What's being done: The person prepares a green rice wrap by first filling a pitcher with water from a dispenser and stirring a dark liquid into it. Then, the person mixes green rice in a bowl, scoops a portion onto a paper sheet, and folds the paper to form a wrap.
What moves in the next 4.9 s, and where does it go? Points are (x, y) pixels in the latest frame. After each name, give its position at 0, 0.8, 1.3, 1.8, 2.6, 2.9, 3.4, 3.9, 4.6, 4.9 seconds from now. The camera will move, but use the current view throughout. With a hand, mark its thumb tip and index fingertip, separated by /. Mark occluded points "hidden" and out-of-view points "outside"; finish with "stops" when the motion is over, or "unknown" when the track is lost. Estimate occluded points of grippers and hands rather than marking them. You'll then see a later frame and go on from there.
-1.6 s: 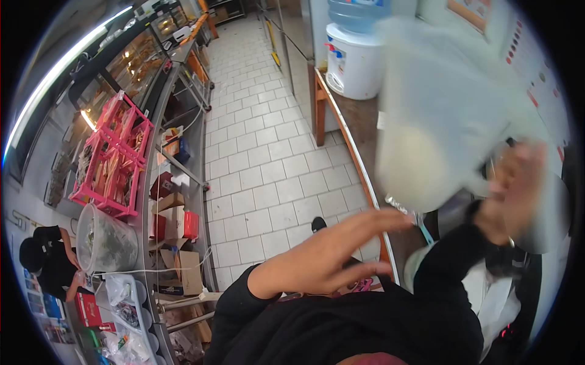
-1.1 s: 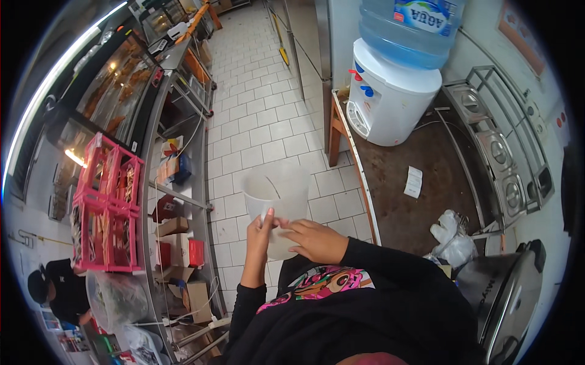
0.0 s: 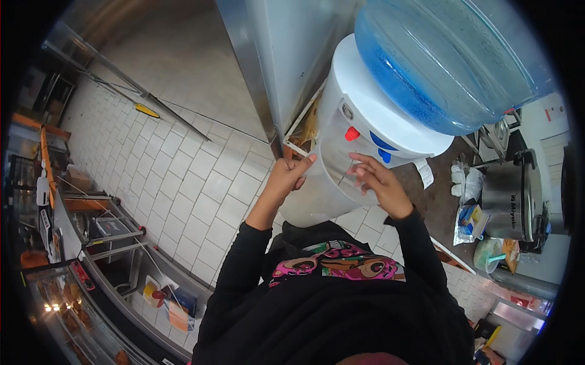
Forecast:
translucent plastic pitcher: (324, 182) (319, 175) (318, 173) (323, 172) (337, 180) stops
metal stirring spoon: (346, 173) (343, 174) (341, 168) (345, 166) (348, 178) (350, 178) (350, 176) (343, 199) stops
left hand: (315, 158)/(298, 183) (314, 152)/(301, 179) (318, 151)/(303, 178) (319, 151)/(304, 176) (310, 148)/(296, 171) (309, 147)/(295, 170) (308, 147)/(294, 170) (310, 148)/(296, 172) (302, 150)/(287, 173) (302, 150)/(283, 172)
right hand: (361, 173)/(354, 161) (363, 154)/(360, 134) (364, 152)/(360, 136) (374, 151)/(370, 140) (398, 170)/(393, 158) (399, 165)/(394, 153) (358, 203)/(354, 199) (351, 193)/(353, 193) (358, 199)/(362, 202) (353, 196)/(355, 200)

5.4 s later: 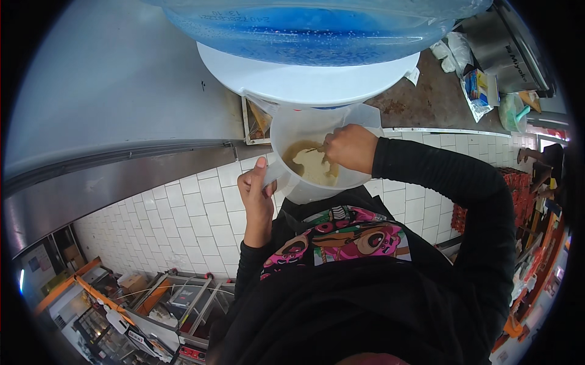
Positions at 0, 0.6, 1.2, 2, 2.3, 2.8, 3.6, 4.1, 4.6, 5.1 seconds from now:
metal stirring spoon: (325, 157) (337, 178) (324, 155) (341, 167) (336, 164) (327, 148) (327, 152) (334, 148) (327, 170) (328, 147)
right hand: (338, 154)/(341, 154) (347, 172)/(349, 170) (338, 153)/(339, 150) (352, 158)/(353, 155) (344, 158)/(345, 157) (336, 146)/(337, 143) (340, 147)/(341, 146) (341, 144)/(343, 143) (335, 171)/(339, 168) (338, 143)/(341, 143)

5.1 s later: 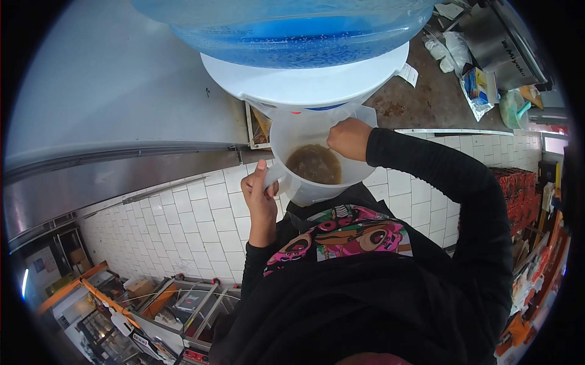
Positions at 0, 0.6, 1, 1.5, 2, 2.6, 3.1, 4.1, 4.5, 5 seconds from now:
metal stirring spoon: (329, 150) (340, 163) (320, 152) (325, 142) (330, 175) (339, 178) (312, 153) (325, 149) (332, 179) (331, 160)
right hand: (338, 145)/(341, 146) (341, 147)/(343, 146) (334, 152)/(336, 151) (333, 143)/(336, 140) (335, 170)/(336, 168) (344, 162)/(346, 161) (327, 145)/(328, 145) (333, 147)/(335, 144) (335, 173)/(338, 173) (338, 155)/(342, 152)

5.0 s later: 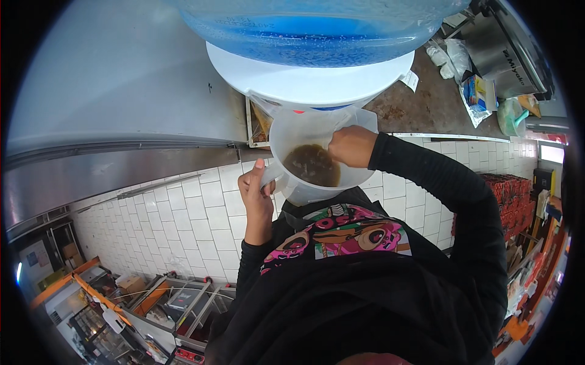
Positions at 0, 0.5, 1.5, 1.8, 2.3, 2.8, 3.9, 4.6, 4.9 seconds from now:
metal stirring spoon: (331, 161) (331, 150) (341, 176) (327, 146) (341, 171) (344, 173) (336, 165) (334, 161) (330, 173)
right hand: (338, 156)/(342, 154) (339, 149)/(340, 147) (346, 160)/(349, 160) (339, 142)/(341, 141) (350, 162)/(354, 160) (351, 160)/(354, 158) (344, 160)/(345, 158) (344, 153)/(343, 152) (339, 168)/(339, 169)

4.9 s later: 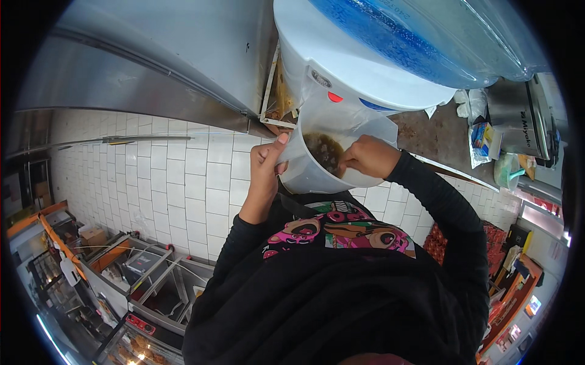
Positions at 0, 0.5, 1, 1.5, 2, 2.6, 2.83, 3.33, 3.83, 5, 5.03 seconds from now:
metal stirring spoon: (336, 169) (330, 171) (345, 178) (341, 146) (335, 138) (340, 149) (333, 172) (336, 176) (348, 159) (332, 136) (335, 141)
right hand: (347, 166)/(346, 168) (339, 166)/(339, 167) (356, 168)/(357, 168) (350, 148)/(352, 146) (341, 140)/(344, 139) (347, 148)/(349, 147) (342, 168)/(344, 167) (345, 169)/(347, 169) (355, 157)/(357, 156) (345, 142)/(349, 142) (345, 143)/(348, 145)

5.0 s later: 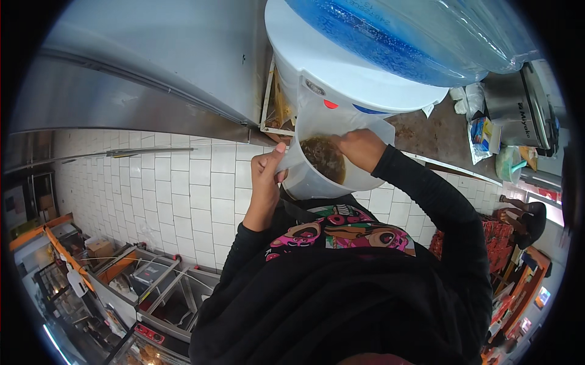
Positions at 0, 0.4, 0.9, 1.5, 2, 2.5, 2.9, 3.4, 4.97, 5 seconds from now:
metal stirring spoon: (334, 146) (348, 173) (342, 167) (331, 166) (332, 162) (339, 147) (345, 150) (348, 175) (345, 154) (344, 156)
right hand: (343, 148)/(347, 149) (358, 159)/(360, 159) (351, 169)/(355, 164) (337, 174)/(343, 169) (340, 166)/(345, 162) (348, 156)/(351, 151) (354, 153)/(357, 151) (355, 172)/(357, 168) (348, 154)/(353, 152) (348, 156)/(353, 153)

